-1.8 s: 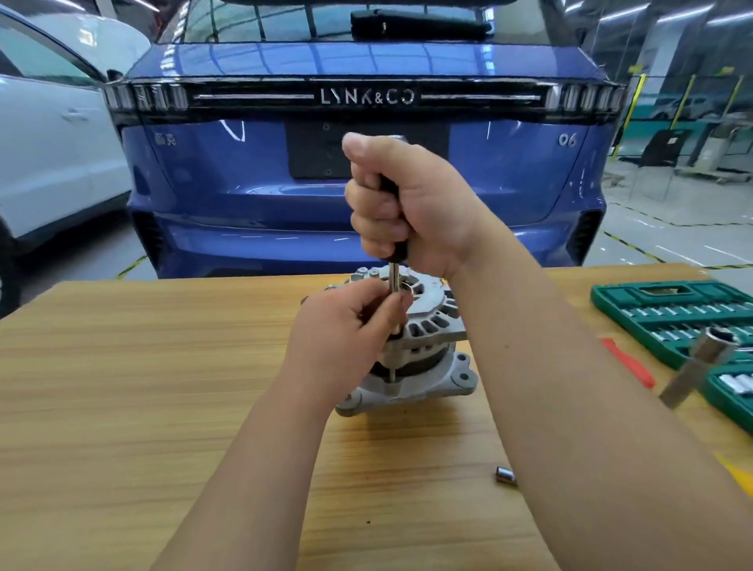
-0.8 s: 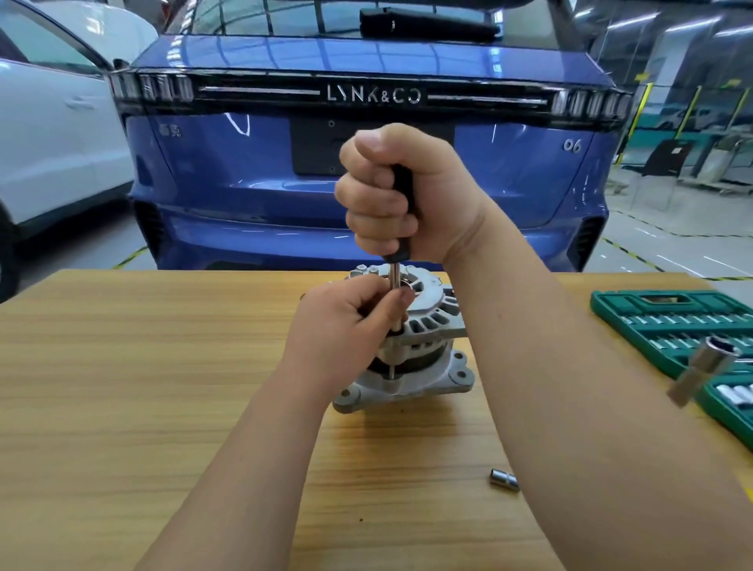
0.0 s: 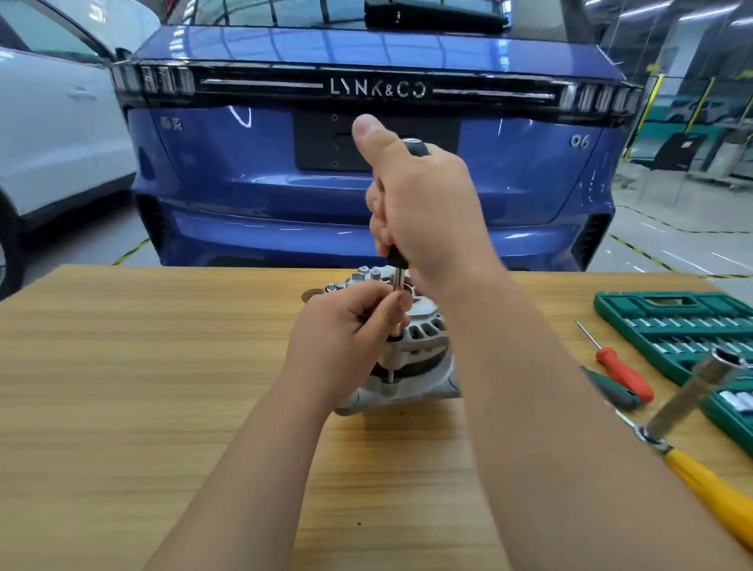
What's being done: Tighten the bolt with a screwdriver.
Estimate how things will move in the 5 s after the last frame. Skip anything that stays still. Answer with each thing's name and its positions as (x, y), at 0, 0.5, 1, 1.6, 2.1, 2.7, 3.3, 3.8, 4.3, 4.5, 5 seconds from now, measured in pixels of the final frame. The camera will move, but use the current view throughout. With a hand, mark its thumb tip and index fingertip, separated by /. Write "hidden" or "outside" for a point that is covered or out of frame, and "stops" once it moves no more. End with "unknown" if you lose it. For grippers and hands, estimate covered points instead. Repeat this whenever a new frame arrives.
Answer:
black-handled socket screwdriver: (399, 253) (385, 261) (437, 152) (398, 272) (427, 151) (405, 262) (412, 237) (486, 222) (472, 216) (460, 219) (442, 223)
silver car alternator: (404, 341) (404, 341) (404, 341) (404, 341) (404, 341) (404, 341) (400, 334) (382, 332) (384, 334) (383, 333) (391, 337)
left hand: (405, 289)/(407, 319) (399, 289)/(398, 319) (420, 295)/(422, 321) (411, 293)/(413, 317) (415, 286)/(417, 303) (419, 282)/(414, 293) (373, 264)/(384, 279) (320, 255)/(318, 252) (350, 287)/(359, 269) (346, 285)/(359, 266) (459, 289)/(442, 292)
right hand: (356, 136)/(391, 189) (347, 155)/(386, 195) (384, 152)/(414, 198) (356, 163)/(388, 198) (385, 146)/(414, 191) (382, 156)/(410, 190) (387, 139)/(411, 179) (475, 130)/(496, 169) (448, 117)/(471, 156) (438, 119)/(458, 158) (418, 144)/(424, 165)

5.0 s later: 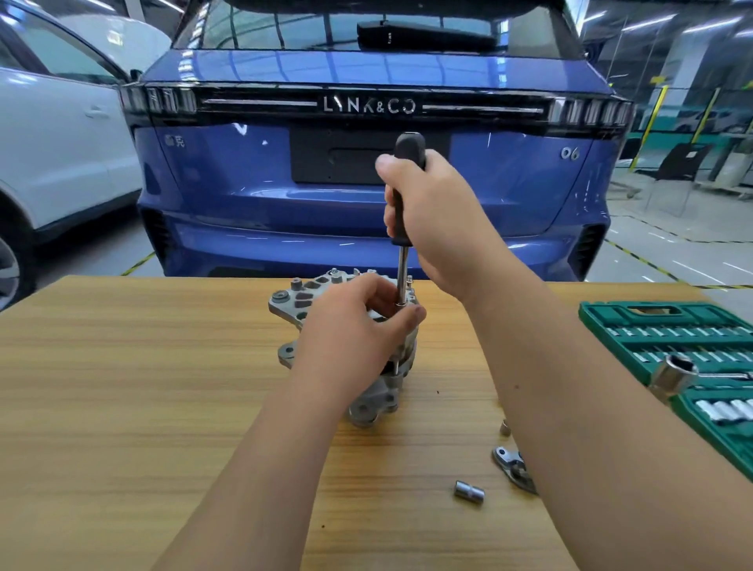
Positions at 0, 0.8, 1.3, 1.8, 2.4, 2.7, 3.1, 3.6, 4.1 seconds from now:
left hand: (423, 298)/(408, 300) (412, 295)/(422, 299) (412, 292)/(411, 289) (407, 296)/(418, 295) (410, 295)/(419, 293) (412, 293)/(418, 299) (414, 296)/(423, 292) (415, 296)/(410, 297) (411, 434)/(336, 325)
right hand: (374, 161)/(383, 180) (395, 276)/(392, 277) (382, 266)/(396, 273) (402, 267)/(389, 272) (393, 268)/(390, 272) (391, 271)/(391, 277) (389, 267)/(394, 274) (382, 265)/(396, 279) (390, 268)/(401, 279)

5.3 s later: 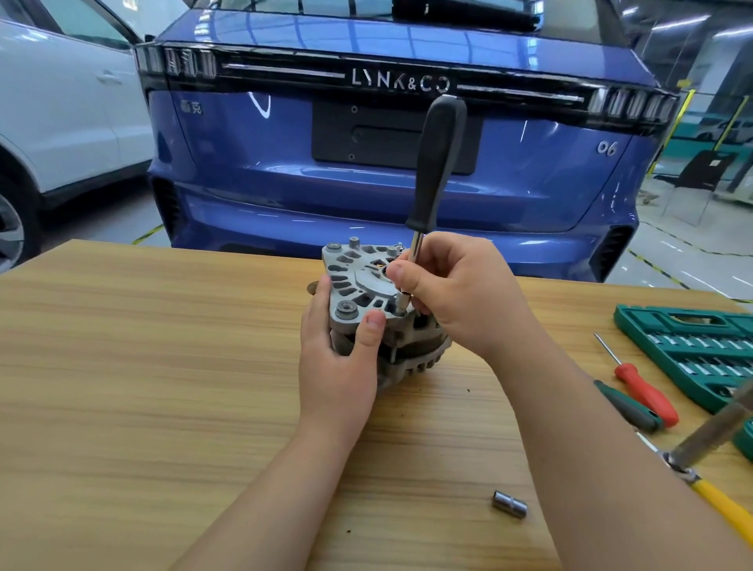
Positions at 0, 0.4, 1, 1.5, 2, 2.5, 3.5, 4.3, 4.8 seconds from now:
black-handled socket screwdriver: (424, 212) (434, 212) (406, 206) (421, 193) (428, 179) (419, 189) (401, 180) (388, 185) (390, 193)
silver car alternator: (382, 312) (400, 311) stops
left hand: (378, 313)/(330, 269) (416, 294)/(403, 290) (411, 259)/(412, 291) (438, 212)/(423, 211) (485, 214)/(456, 215) (465, 214)/(458, 212) (471, 209)/(447, 213) (404, 175)/(413, 192) (442, 196)/(418, 194)
right hand: (386, 262)/(393, 274) (386, 270)/(396, 269) (380, 97)/(367, 124) (399, 161)/(406, 146) (371, 117)/(441, 126) (364, 103)/(431, 116) (344, 102)/(411, 122) (368, 125)/(390, 143) (356, 133)/(393, 141)

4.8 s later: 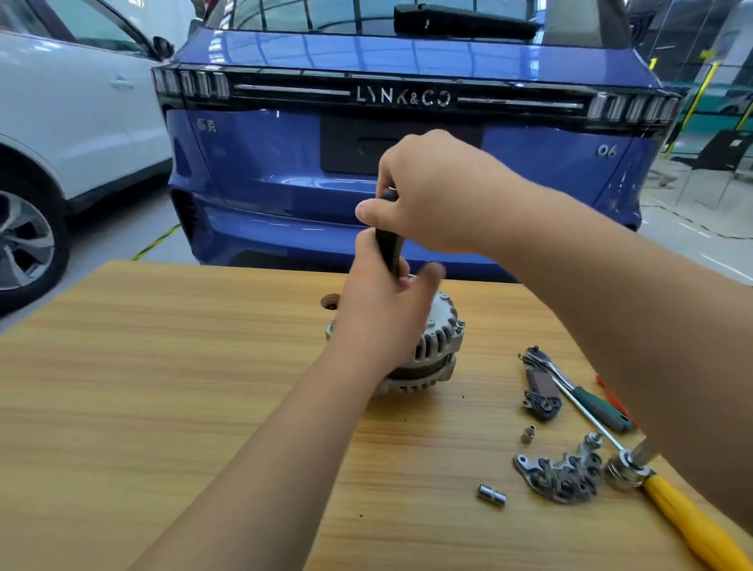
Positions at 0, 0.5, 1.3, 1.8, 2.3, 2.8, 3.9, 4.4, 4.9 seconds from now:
black-handled socket screwdriver: (388, 251) (388, 254) (390, 253) (375, 248) (390, 265) (404, 281) (418, 330) (422, 291) (426, 286)
silver car alternator: (402, 337) (402, 337) (402, 337) (407, 335) (402, 343) (398, 345) (381, 345) (387, 341) (392, 350)
left hand: (431, 254)/(411, 253) (402, 264)/(404, 274) (420, 288)/(407, 289) (382, 290)/(379, 281) (357, 319)/(344, 321) (371, 336)/(350, 301) (390, 360)/(330, 314) (388, 359)/(332, 313) (427, 317)/(419, 344)
right hand: (360, 206)/(391, 205) (357, 183)/(390, 218) (369, 147)/(393, 193) (330, 168)/(366, 206) (356, 158)/(394, 204) (369, 191)/(378, 225) (417, 184)/(417, 248) (402, 189)/(431, 237) (413, 217)/(362, 210)

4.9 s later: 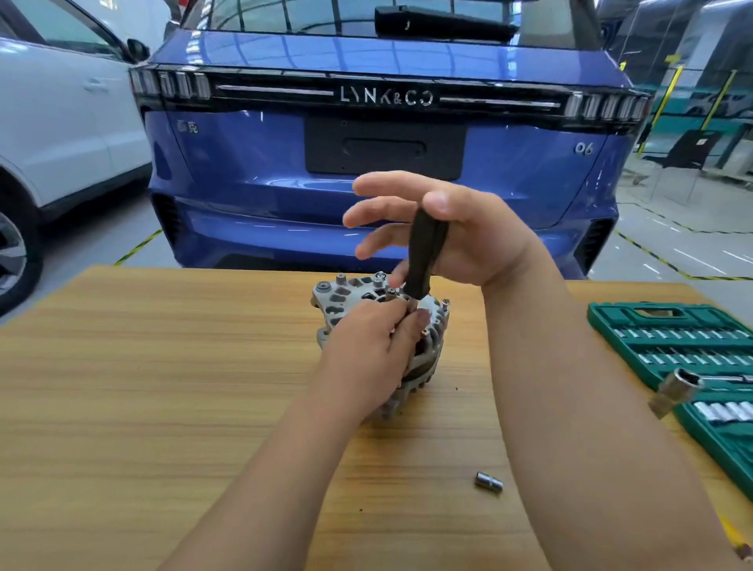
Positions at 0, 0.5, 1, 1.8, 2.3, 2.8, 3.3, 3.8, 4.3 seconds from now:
black-handled socket screwdriver: (419, 273) (408, 276) (429, 281) (439, 269) (446, 200) (423, 277) (418, 264) (442, 202) (434, 262)
silver car alternator: (386, 339) (386, 339) (389, 340) (378, 333) (374, 330) (386, 338) (395, 333) (384, 326) (399, 331)
left hand: (420, 306)/(413, 334) (417, 308)/(420, 336) (437, 320)/(426, 336) (418, 318)/(418, 343) (413, 331)/(416, 348) (423, 314)/(421, 335) (423, 344)/(415, 323) (413, 330)/(406, 338) (425, 322)/(421, 325)
right hand: (406, 202)/(355, 198) (386, 189)/(389, 226) (431, 190)/(451, 229) (413, 168)/(431, 230) (411, 183)/(438, 232) (402, 195)/(422, 228) (388, 214)/(379, 214) (407, 199)/(435, 238) (403, 188)/(396, 221)

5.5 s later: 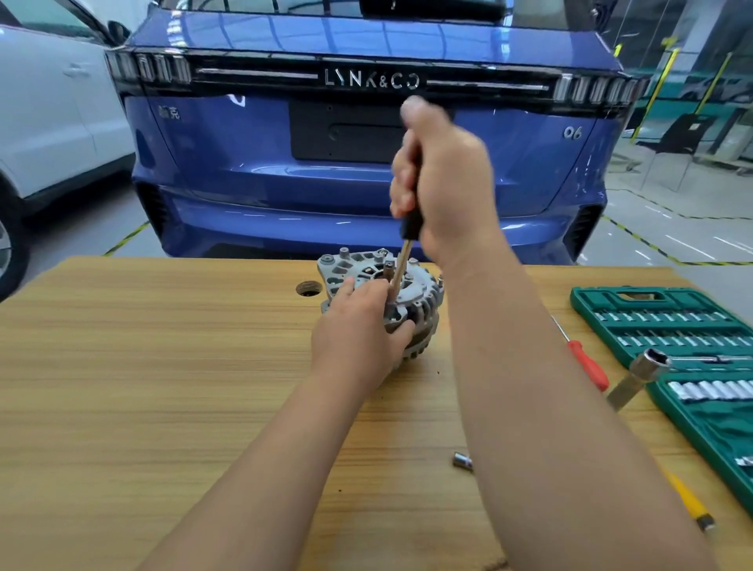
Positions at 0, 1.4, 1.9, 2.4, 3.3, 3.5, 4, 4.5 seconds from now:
black-handled socket screwdriver: (411, 226) (438, 232) (415, 239) (417, 241) (411, 240) (416, 243) (411, 242) (409, 243)
silver car alternator: (384, 308) (368, 310) stops
left hand: (409, 318)/(393, 307) (390, 321)/(383, 294) (423, 280)/(417, 290) (416, 286)/(420, 288) (418, 294)/(426, 295) (424, 298)/(425, 290) (411, 298)/(423, 295) (417, 298)/(417, 293)
right hand: (404, 111)/(410, 168) (434, 124)/(439, 173) (395, 193)/(388, 168) (389, 272)/(393, 264) (397, 277)/(401, 274) (392, 276)/(408, 278) (393, 272)/(395, 275) (383, 275)/(394, 276)

